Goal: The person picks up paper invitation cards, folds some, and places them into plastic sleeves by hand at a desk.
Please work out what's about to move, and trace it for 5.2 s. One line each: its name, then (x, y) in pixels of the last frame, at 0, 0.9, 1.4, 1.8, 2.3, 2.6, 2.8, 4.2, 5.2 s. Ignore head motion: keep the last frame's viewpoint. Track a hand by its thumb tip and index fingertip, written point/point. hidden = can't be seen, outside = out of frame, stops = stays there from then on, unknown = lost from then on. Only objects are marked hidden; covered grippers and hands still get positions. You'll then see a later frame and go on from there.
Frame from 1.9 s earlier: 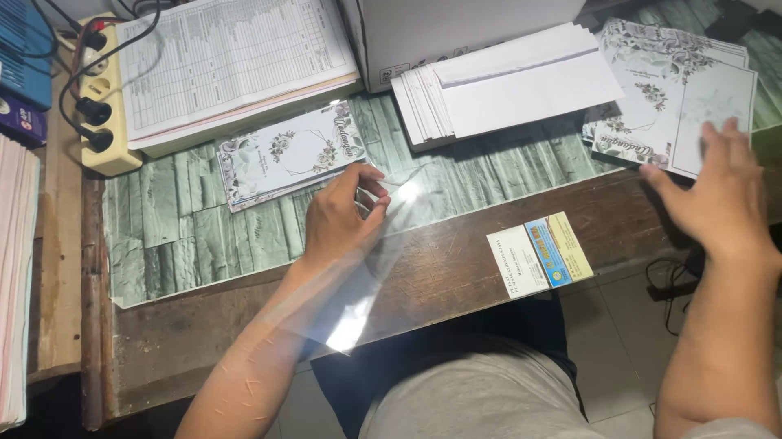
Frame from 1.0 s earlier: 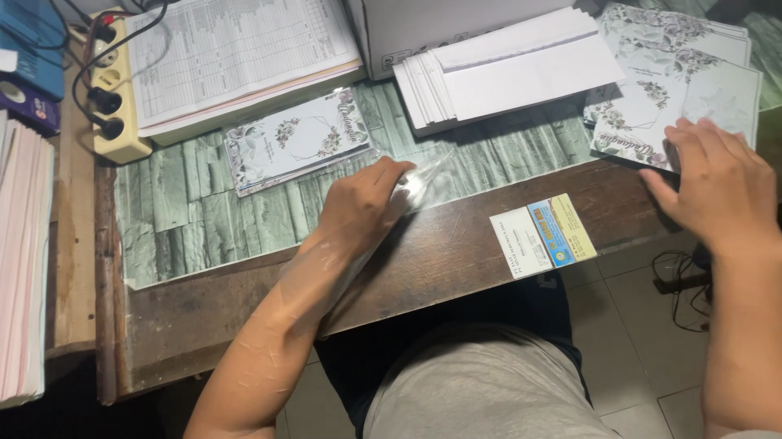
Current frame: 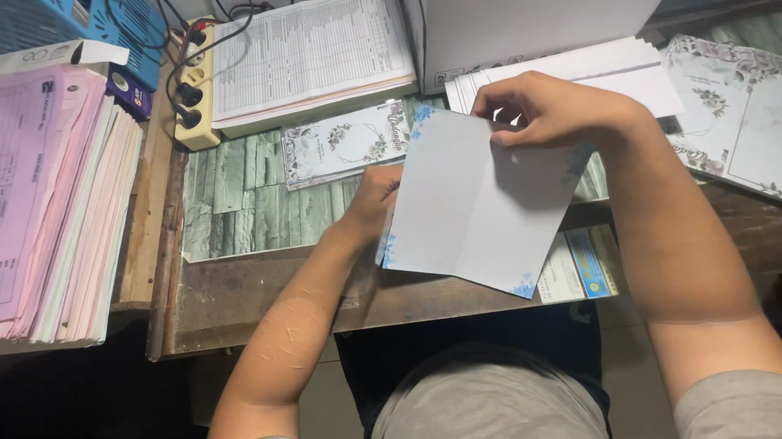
floral invitation card: (479, 201) (462, 172) (470, 132) (403, 264) (430, 288) (487, 296) (475, 308) (506, 93) (515, 86)
clear plastic sleeve: (364, 256) (367, 240) (365, 236) (398, 237) (403, 237) (415, 248) (428, 227) (395, 243) (412, 237)
left hand: (417, 180)/(421, 197) (439, 183)/(439, 177) (429, 172)/(410, 168) (433, 199)/(419, 180) (408, 200)/(405, 200) (380, 256)/(396, 224) (382, 186)/(394, 164) (414, 161)/(406, 143) (419, 161)/(411, 144)
right hand: (494, 136)/(482, 134) (494, 42)/(465, 66) (479, 150)/(474, 140) (416, 255)/(415, 248) (465, 288)/(474, 288) (520, 296)/(533, 301) (511, 308)/(507, 309) (510, 97)/(516, 95) (499, 115)/(513, 100)

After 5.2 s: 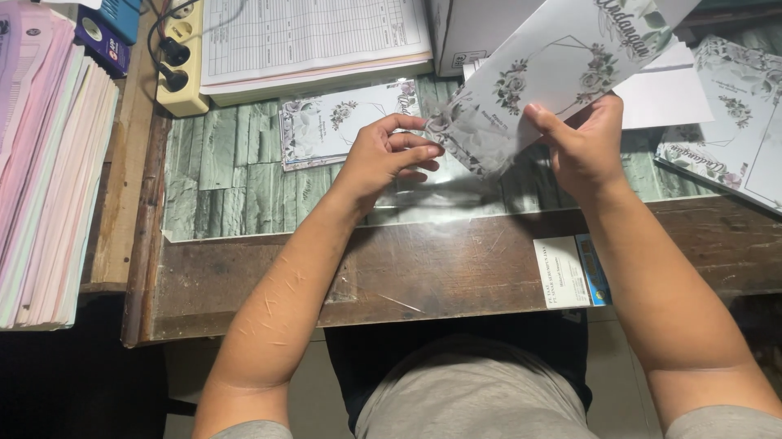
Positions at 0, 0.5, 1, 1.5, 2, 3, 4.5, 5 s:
floral invitation card: (550, 76) (504, 108) (464, 165) (451, 198) (437, 228) (428, 166) (446, 184) (446, 177)
clear plastic sleeve: (422, 232) (423, 230) (442, 227) (430, 229) (427, 235) (429, 154) (448, 186) (449, 181)
left hand: (437, 150)/(427, 131) (437, 152)/(432, 144) (449, 165)/(446, 155) (445, 161)/(440, 154) (450, 165)/(450, 157) (418, 79)/(413, 74) (439, 269)/(447, 251) (442, 253)/(461, 240)
right hand: (529, 106)/(545, 91) (514, 111)/(529, 86) (523, 98)/(529, 89) (512, 118)/(500, 126) (489, 150)/(484, 158) (469, 112)/(476, 99) (497, 215)/(502, 184) (471, 251)/(474, 238)

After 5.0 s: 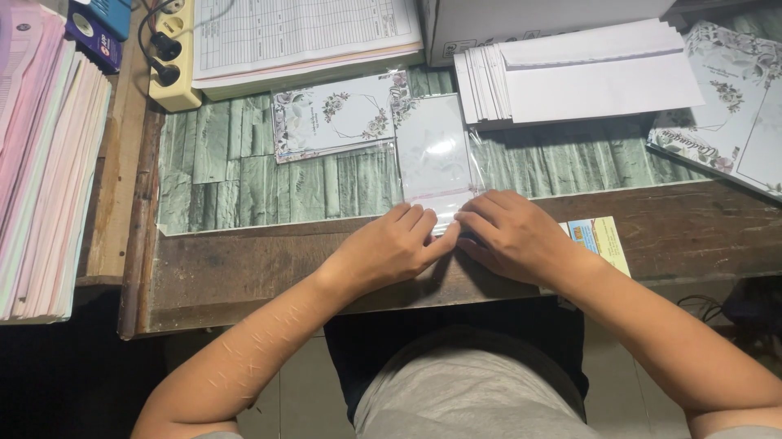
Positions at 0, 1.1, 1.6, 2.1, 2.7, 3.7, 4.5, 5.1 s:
floral invitation card: (435, 165) (440, 159) (443, 139) (337, 76) (327, 109) (360, 98) stops
clear plastic sleeve: (437, 168) (441, 159) (443, 139) (337, 76) (327, 109) (360, 98) stops
left hand: (432, 240)/(451, 226) (416, 237)/(421, 211) (443, 155)/(438, 155) (280, 109)/(264, 66) (291, 119)/(260, 105) (356, 121)/(324, 78) (357, 128)/(334, 90) (360, 115)/(328, 76)
right hand: (462, 238)/(463, 225) (467, 217)/(468, 216) (469, 204)/(483, 181) (442, 63)/(439, 69) (406, 105)/(417, 84) (367, 140)/(357, 100) (360, 127)/(351, 83) (363, 123)/(360, 69)

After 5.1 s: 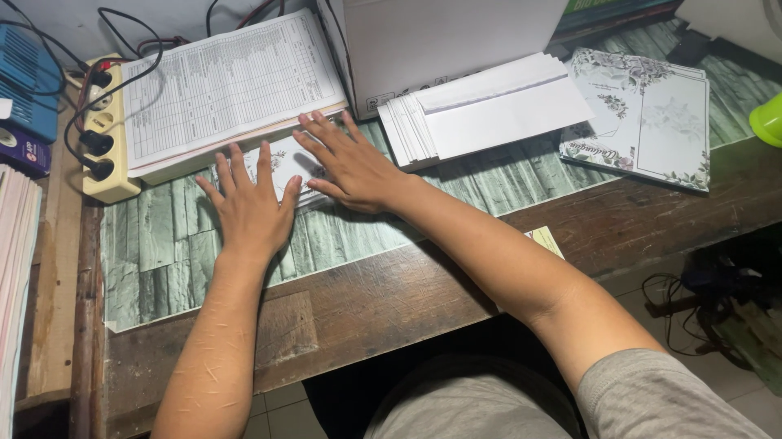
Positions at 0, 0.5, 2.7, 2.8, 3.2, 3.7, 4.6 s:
clear plastic sleeve: hidden hidden hidden (281, 58) (357, 234) (371, 273) (379, 252)
left hand: (300, 176)/(264, 145) (296, 175)/(272, 151) (301, 173)/(259, 134) (312, 175)/(209, 131) (361, 244)/(366, 213) (363, 255)/(365, 243) (325, 223)/(309, 206)
right hand: (304, 183)/(293, 135) (501, 146)/(498, 110) unknown

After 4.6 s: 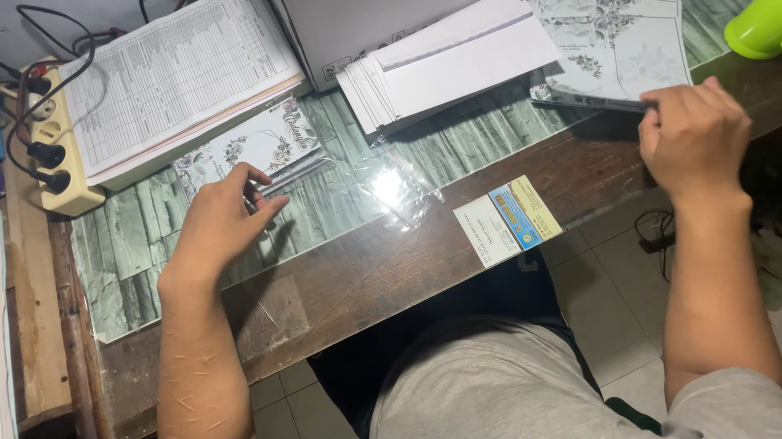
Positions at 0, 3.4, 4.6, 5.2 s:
floral invitation card: (615, 51) (211, 173) (356, 116) (365, 224)
clear plastic sleeve: (348, 226) (331, 235) (353, 247) (355, 225)
left hand: (287, 203)/(269, 188) (274, 172)/(251, 151) (336, 217)/(325, 193) (362, 189)/(327, 148)
right hand: (657, 109)/(646, 100) (641, 86)/(632, 69) (400, 85)/(397, 56) (414, 176)/(390, 178)

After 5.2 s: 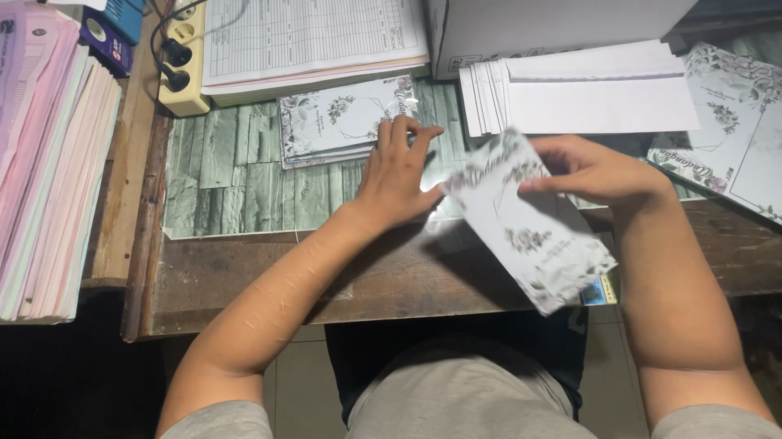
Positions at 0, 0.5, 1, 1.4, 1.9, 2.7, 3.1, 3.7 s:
floral invitation card: (528, 222) (563, 100) (564, 89) (560, 69) (564, 66) (534, 87) (529, 98) (497, 136)
clear plastic sleeve: (434, 213) (448, 213) (439, 231) (451, 222) (449, 226) (442, 246) (445, 245) (448, 254)
left hand: (453, 182)/(437, 132) (446, 187)/(430, 165) (425, 149)/(403, 156) (432, 155)/(413, 137) (441, 166)/(428, 154) (459, 183)/(451, 171) (450, 175)/(440, 160) (453, 179)/(445, 164)
right hand: (523, 188)/(494, 181) (579, 62)/(570, 47) (591, 61)/(592, 35) (574, 75)/(593, 41) (570, 75)/(606, 51) (542, 94)/(572, 74) (535, 112)/(583, 102) (531, 100)/(566, 42)

